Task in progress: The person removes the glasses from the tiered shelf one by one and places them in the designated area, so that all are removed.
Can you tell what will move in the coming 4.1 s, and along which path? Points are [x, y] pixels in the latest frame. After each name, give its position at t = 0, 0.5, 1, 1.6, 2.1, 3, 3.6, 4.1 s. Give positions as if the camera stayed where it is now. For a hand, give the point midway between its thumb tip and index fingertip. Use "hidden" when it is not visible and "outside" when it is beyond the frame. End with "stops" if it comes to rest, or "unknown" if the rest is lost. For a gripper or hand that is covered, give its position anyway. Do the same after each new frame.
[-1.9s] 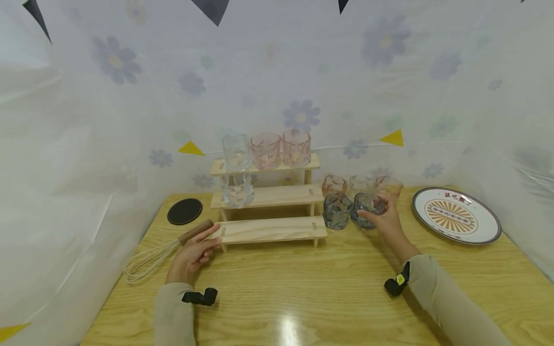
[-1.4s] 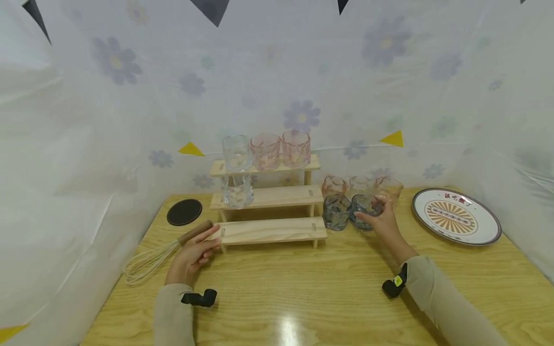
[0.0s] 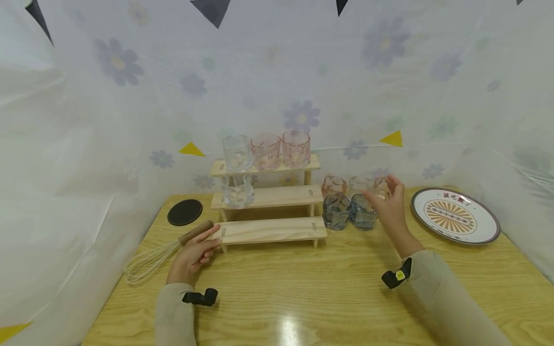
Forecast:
clear glass mug: [238, 190] [238, 190] [238, 190] [238, 190] [237, 189] [238, 190] [243, 193] [260, 194]
right hand: [379, 182] [329, 174] [282, 177] [249, 178] [241, 175] [239, 175] [245, 180] [261, 182]

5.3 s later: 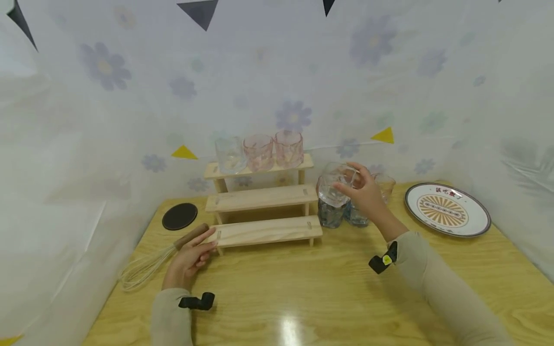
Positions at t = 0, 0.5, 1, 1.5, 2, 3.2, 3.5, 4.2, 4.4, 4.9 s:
clear glass mug: [334, 185] [373, 188] [394, 197] [391, 207] [388, 209] [386, 210] [386, 209] [386, 210] [386, 210] hidden
right hand: [342, 172] [383, 176] [407, 185] [403, 194] [398, 198] [397, 200] [397, 200] [406, 184] [396, 171] [337, 156]

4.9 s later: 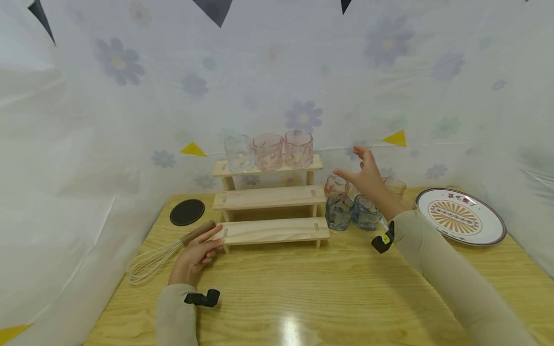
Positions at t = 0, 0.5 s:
right hand: [347, 158] [312, 147]

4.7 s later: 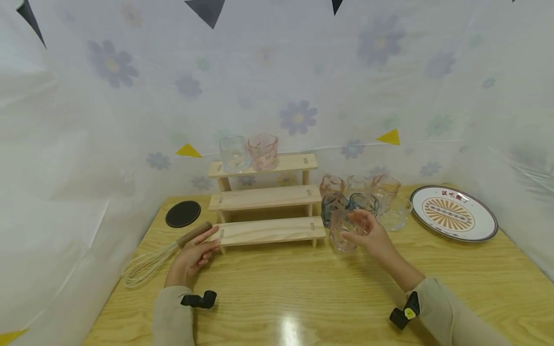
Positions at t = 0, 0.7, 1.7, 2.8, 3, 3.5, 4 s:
right hand: [351, 221] [347, 226] [349, 225] [339, 181] [327, 173] [298, 163] [275, 149]

